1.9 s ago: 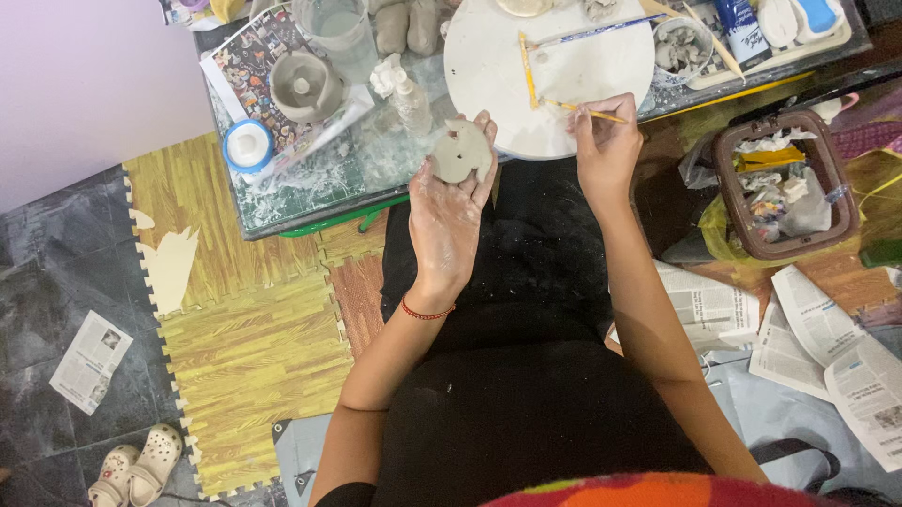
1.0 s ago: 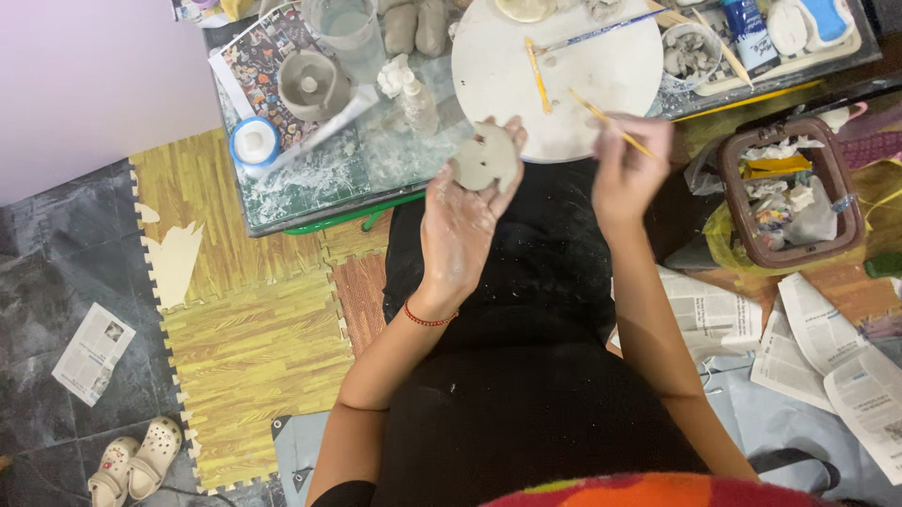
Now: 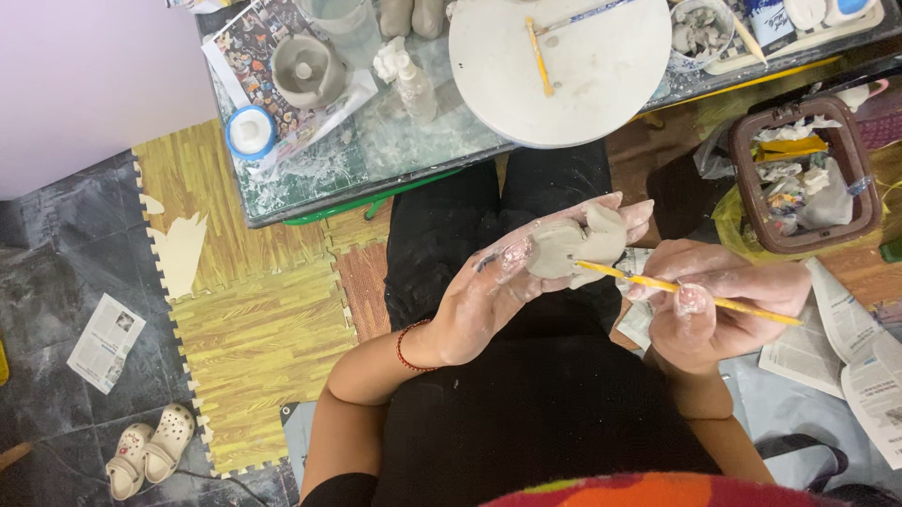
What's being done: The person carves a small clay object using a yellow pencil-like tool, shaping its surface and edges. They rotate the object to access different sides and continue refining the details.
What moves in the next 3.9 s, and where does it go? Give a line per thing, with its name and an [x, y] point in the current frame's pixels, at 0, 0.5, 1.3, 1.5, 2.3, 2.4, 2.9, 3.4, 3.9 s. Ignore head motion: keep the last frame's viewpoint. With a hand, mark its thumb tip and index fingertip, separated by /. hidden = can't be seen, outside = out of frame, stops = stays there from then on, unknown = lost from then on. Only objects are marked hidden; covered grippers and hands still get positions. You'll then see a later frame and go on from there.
thin yellow pencil-like tool: [686, 292] [682, 297] [701, 312] [691, 292] [692, 306] [680, 307] [676, 307] [681, 291] [713, 296]
right hand: [693, 295]/[709, 281] [686, 299]/[720, 281] [715, 302]/[757, 291] [697, 289]/[728, 282] [687, 309]/[724, 286] [676, 316]/[719, 294] [662, 300]/[707, 286] [674, 279]/[716, 268] [710, 289]/[750, 279]

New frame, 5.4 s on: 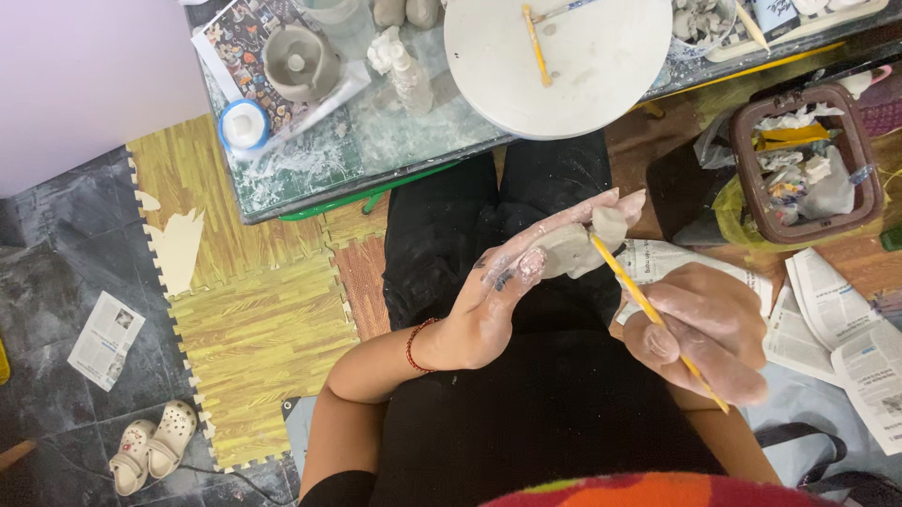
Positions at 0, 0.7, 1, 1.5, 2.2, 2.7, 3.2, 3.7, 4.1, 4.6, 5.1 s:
small flat gray clay figure: [578, 245] [580, 239] [578, 236] [518, 154] [477, 113] [481, 112] [492, 113] [530, 79] [529, 79] [537, 93] [586, 166]
thin yellow pencil-like tool: [657, 320] [696, 283] [686, 270] [701, 144] [597, 94] [593, 96] [601, 97] [599, 107] [599, 107] [653, 141] [691, 178]
left hand: [536, 256]/[589, 212] [529, 231]/[602, 196] [525, 232]/[599, 195] [477, 144]/[522, 123] [446, 111]/[478, 87] [449, 111]/[482, 86] [462, 109]/[495, 89] [506, 65]/[532, 59] [507, 59]/[534, 60] [500, 80]/[536, 66] [547, 150]/[614, 115]
right hand: [659, 319]/[695, 327] [721, 278]/[770, 274] [696, 272]/[729, 259] [710, 127]/[724, 132] [590, 90]/[602, 85] [587, 88]/[598, 89] [601, 79]/[605, 97] [592, 95]/[601, 104] [592, 94]/[600, 99] [653, 135]/[654, 136] [685, 175]/[703, 174]

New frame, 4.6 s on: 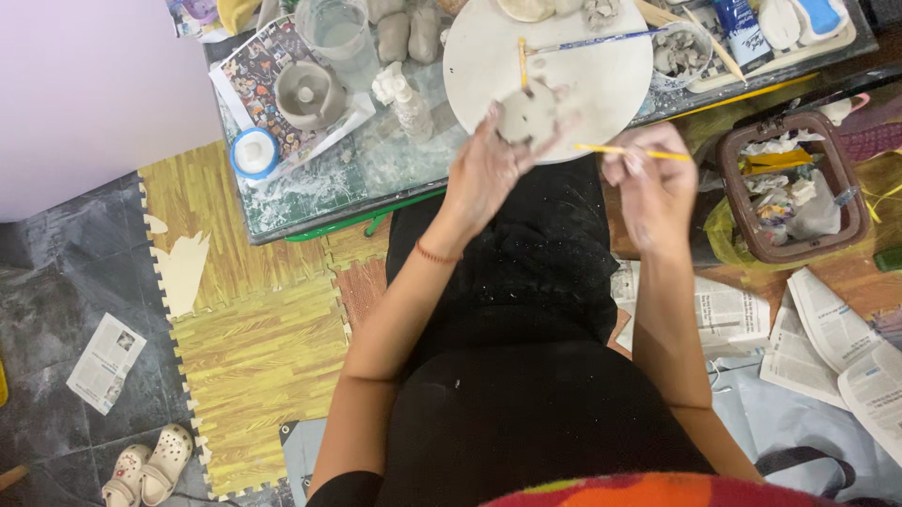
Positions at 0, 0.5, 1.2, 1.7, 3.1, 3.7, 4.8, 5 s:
small flat gray clay figure: [527, 114] [570, 170] [564, 170] [568, 167] [568, 169] [573, 177] [567, 174] [564, 173]
thin yellow pencil-like tool: [631, 151] [664, 179] [682, 198] [677, 201] [659, 206] [664, 197] [655, 201] [670, 208]
left hand: [493, 103]/[525, 91] [535, 156]/[593, 127] [530, 160]/[585, 129] [531, 168]/[581, 124] [533, 161]/[584, 128] [537, 159]/[595, 136] [531, 159]/[592, 134] [527, 159]/[585, 134]
right hand: [631, 146]/[632, 147] [658, 176]/[674, 175] [672, 185]/[696, 180] [664, 183]/[695, 182] [645, 186]/[675, 188] [656, 175]/[683, 175] [645, 183]/[670, 184] [654, 184]/[683, 183]

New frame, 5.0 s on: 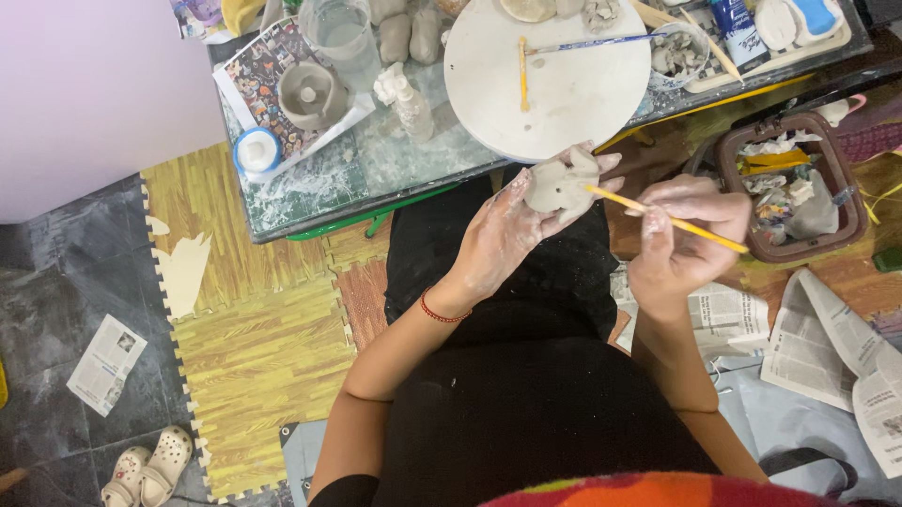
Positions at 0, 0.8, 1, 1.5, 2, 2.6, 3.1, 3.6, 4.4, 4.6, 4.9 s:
small flat gray clay figure: [561, 184] [559, 183] [557, 185] [553, 182] [551, 184] [557, 194] [556, 188] [558, 199] [555, 184] [556, 183] [535, 162]
thin yellow pencil-like tool: [665, 218] [651, 219] [654, 205] [650, 209] [654, 201] [639, 155] [603, 182] [623, 192] [678, 200] [654, 197] [666, 180]
left hand: [525, 170]/[582, 147] [523, 172]/[576, 145] [522, 170]/[578, 147] [517, 170]/[575, 145] [515, 176]/[570, 145] [558, 226]/[537, 145] [557, 220]/[529, 139] [561, 238]/[534, 160] [557, 215]/[542, 164] [555, 215]/[549, 164] [557, 205]/[516, 122]
right hand: [649, 195]/[677, 195] [640, 199]/[666, 198] [640, 192]/[665, 189] [637, 197]/[660, 195] [649, 193]/[666, 195] [678, 152]/[640, 161] [561, 204]/[599, 206] [580, 223]/[616, 221] [598, 221]/[642, 237] [585, 214]/[625, 232] [607, 201]/[625, 205]

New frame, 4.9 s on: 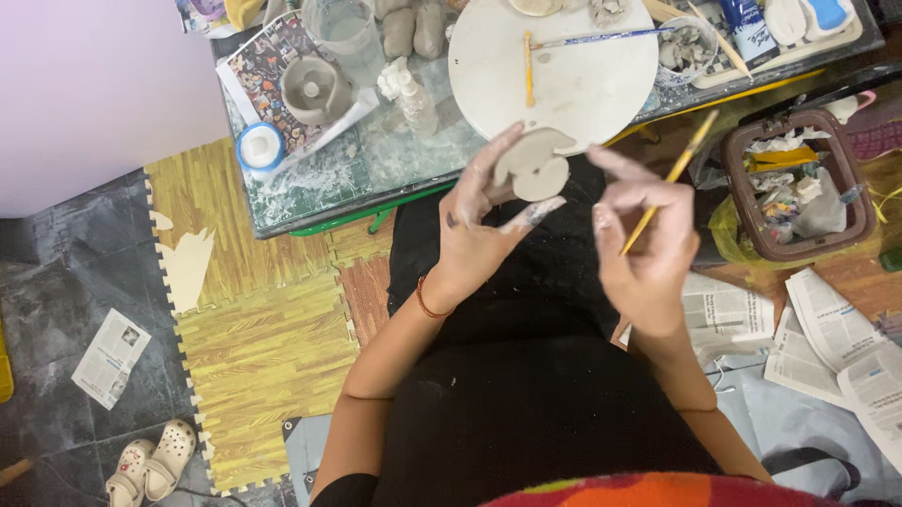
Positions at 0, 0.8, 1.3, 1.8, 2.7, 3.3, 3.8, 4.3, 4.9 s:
small flat gray clay figure: [536, 163] [548, 204] [553, 214] [554, 215] [561, 218] [559, 214] [564, 211] [560, 209] [551, 209]
thin yellow pencil-like tool: [668, 183] [683, 227] [675, 244] [680, 248] [680, 243] [689, 250] [686, 255] [682, 265] [663, 273]
left hand: [558, 207]/[517, 123] [556, 244]/[544, 163] [560, 252]/[553, 178] [562, 252]/[555, 178] [565, 255]/[560, 180] [564, 252]/[558, 175] [569, 250]/[566, 171] [565, 245]/[560, 167] [554, 251]/[560, 164]
right hand: [608, 204]/[626, 208] [695, 215]/[699, 220] [672, 239]/[697, 227] [683, 236]/[704, 229] [677, 226]/[698, 227] [699, 227]/[720, 228] [707, 239]/[721, 234] [705, 247]/[721, 250] [674, 274]/[705, 262]

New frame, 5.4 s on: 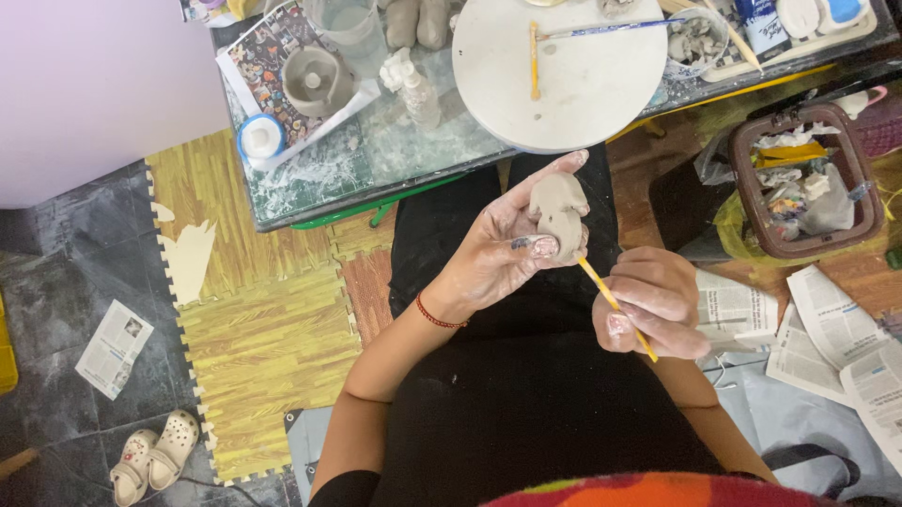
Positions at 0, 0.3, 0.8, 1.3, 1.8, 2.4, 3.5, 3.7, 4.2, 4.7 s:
thin yellow pencil-like tool: [617, 308] [612, 310] [639, 292] [687, 229] [713, 189] [656, 195] [662, 171] [644, 171] [675, 156] [675, 174]
left hand: [551, 249]/[575, 165] [548, 250]/[575, 162] [548, 237]/[574, 164] [554, 236]/[578, 191] [565, 243]/[586, 192] [555, 229]/[578, 193] [551, 227]/[583, 195] [552, 225]/[576, 192] [560, 237]/[593, 202] [562, 236]/[589, 198]
right hand: [608, 307]/[649, 313] [603, 314]/[643, 313] [644, 287]/[660, 273] [695, 241]/[684, 224] [719, 195]/[716, 175] [663, 192]/[653, 189] [669, 128]/[662, 154] [641, 127]/[642, 155] [683, 115]/[673, 141] [678, 154]/[671, 168]

